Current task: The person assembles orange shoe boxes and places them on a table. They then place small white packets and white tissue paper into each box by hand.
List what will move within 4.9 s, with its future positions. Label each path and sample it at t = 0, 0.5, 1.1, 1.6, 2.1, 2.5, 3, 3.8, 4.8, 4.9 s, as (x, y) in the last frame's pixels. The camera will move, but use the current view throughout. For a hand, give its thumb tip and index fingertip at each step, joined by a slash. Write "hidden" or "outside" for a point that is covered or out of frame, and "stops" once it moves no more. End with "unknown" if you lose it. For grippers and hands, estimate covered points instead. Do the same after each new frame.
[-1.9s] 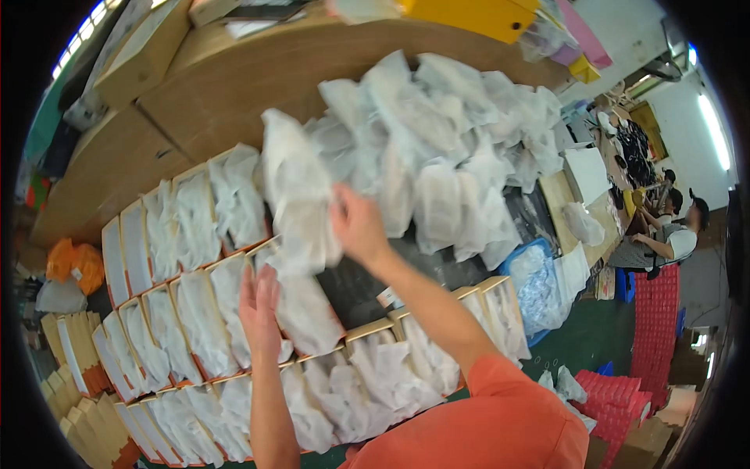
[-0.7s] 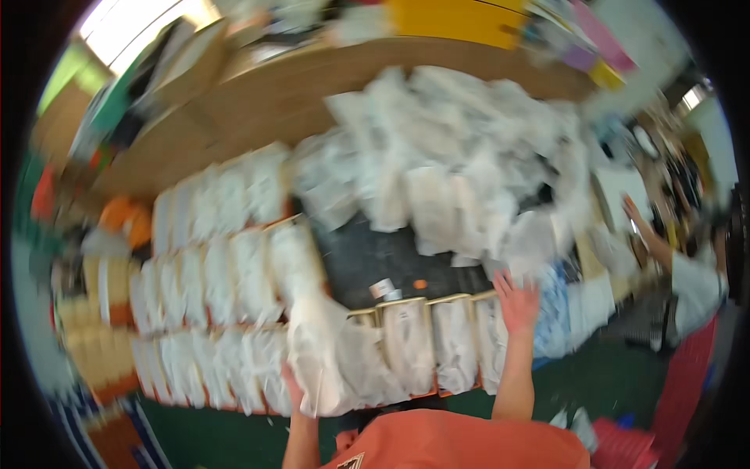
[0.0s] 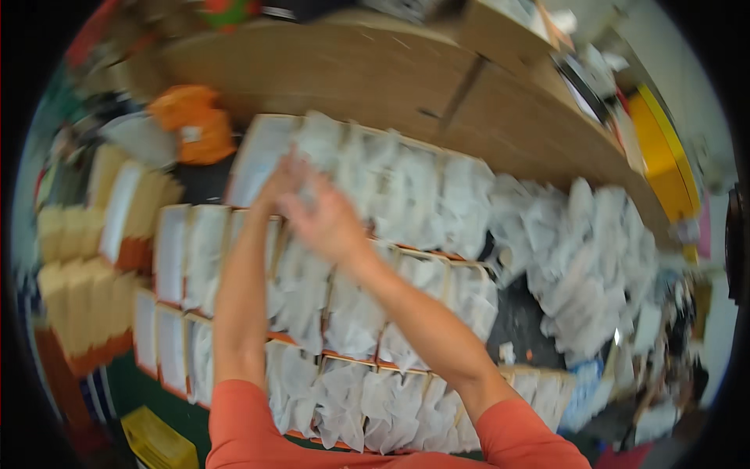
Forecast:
shoe in white bag: (314, 152) (347, 163) stops
shoe in white bag: (316, 166) (343, 172) stops
shoe in white bag: hidden (532, 272) (510, 403) (525, 412) (447, 429) (283, 261) (289, 145) (306, 150) stops
shoe in white bag: hidden hidden (655, 346) (633, 348) (603, 407) (366, 278) (289, 154) hidden hidden (300, 162)
shoe in white bag: hidden hidden hidden hidden hidden hidden hidden (576, 381) (518, 454) outside
shoe in white bag: hidden hidden hidden hidden hidden hidden hidden hidden (603, 436) (574, 423)
left hand: (350, 184)/(342, 159) (411, 273)/(403, 246) (493, 383)/(487, 374) (505, 400)/(500, 391) (423, 411)/(445, 403) (273, 248)/(270, 244) (287, 175)/(285, 156) (506, 364)/(505, 359) (444, 406)/(459, 404) (397, 402)/(419, 398)
right hand: (339, 202)/(357, 179) (531, 273)/(525, 278) (626, 349)/(631, 347) (619, 348)/(617, 343) (590, 403)/(581, 393) (379, 280)/(376, 265) (410, 349)/(413, 328) (601, 354)/(603, 349) (585, 403)/(583, 386) (563, 404)/(561, 387)

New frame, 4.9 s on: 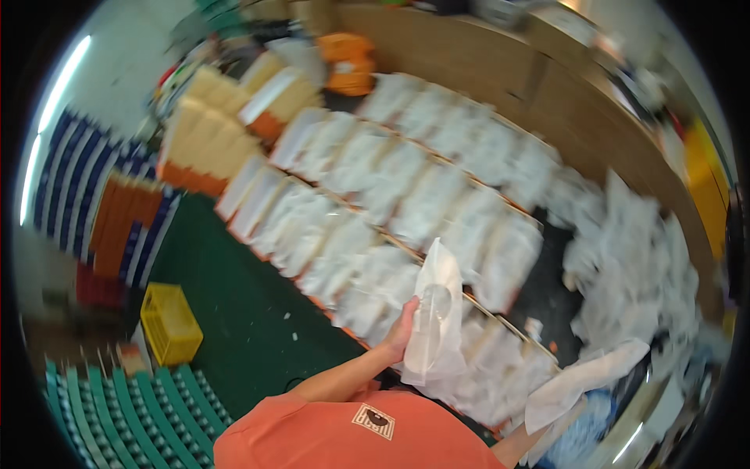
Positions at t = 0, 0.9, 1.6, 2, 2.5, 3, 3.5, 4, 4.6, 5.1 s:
shoe in white bag: (436, 317) hidden (257, 195) (255, 207) stops
shoe in white bag: (582, 379) hidden (253, 201) (251, 215) stops
shoe in white bag: hidden hidden hidden hidden hidden (594, 289) (574, 321) (486, 364) (288, 186) (299, 142)
shoe in white bag: hidden hidden hidden hidden hidden (675, 330) (647, 360) (577, 394) (344, 199) (296, 148)
left hand: (414, 299)/(436, 309) (380, 179)/(383, 168) (273, 198)/(272, 200) (335, 269)/(333, 247) (527, 331)/(527, 315) (591, 301)/(583, 282) (564, 326)/(564, 301) (479, 331)/(494, 339) (283, 174)/(277, 177) (298, 162)/(295, 146)
right hand: (574, 377)/(576, 360) outside outside (524, 398)/(535, 388) (626, 362)/(628, 358) (663, 334)/(664, 341) (633, 382)/(633, 377) (584, 377)/(580, 362) (349, 181)/(348, 185) (378, 257)/(385, 237)

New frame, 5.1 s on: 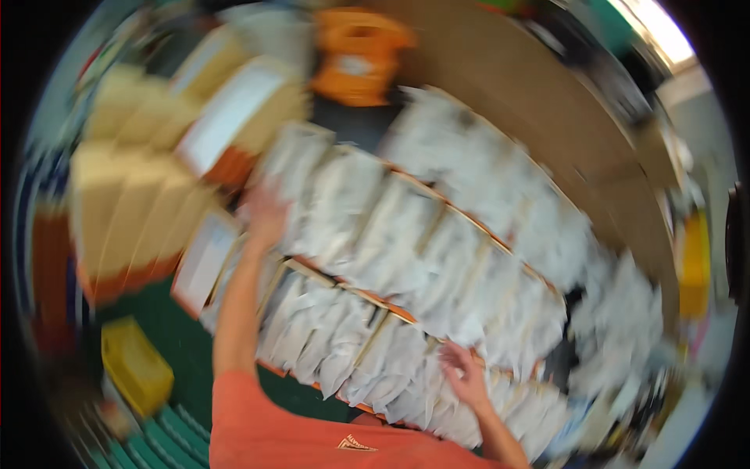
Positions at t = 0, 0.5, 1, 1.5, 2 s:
shoe in white bag: hidden hidden (604, 365) (596, 372) (570, 418)
shoe in white bag: hidden hidden hidden (630, 357) (602, 357)
left hand: (287, 201)/(280, 177) (382, 324)/(381, 301) (472, 401)/(478, 388) (573, 374)/(568, 365) (543, 410)/(532, 403)
right hand: (446, 367)/(451, 344) (511, 417)/(519, 414) (579, 367)/(586, 367) (631, 361)/(632, 357) (605, 365)/(604, 359)

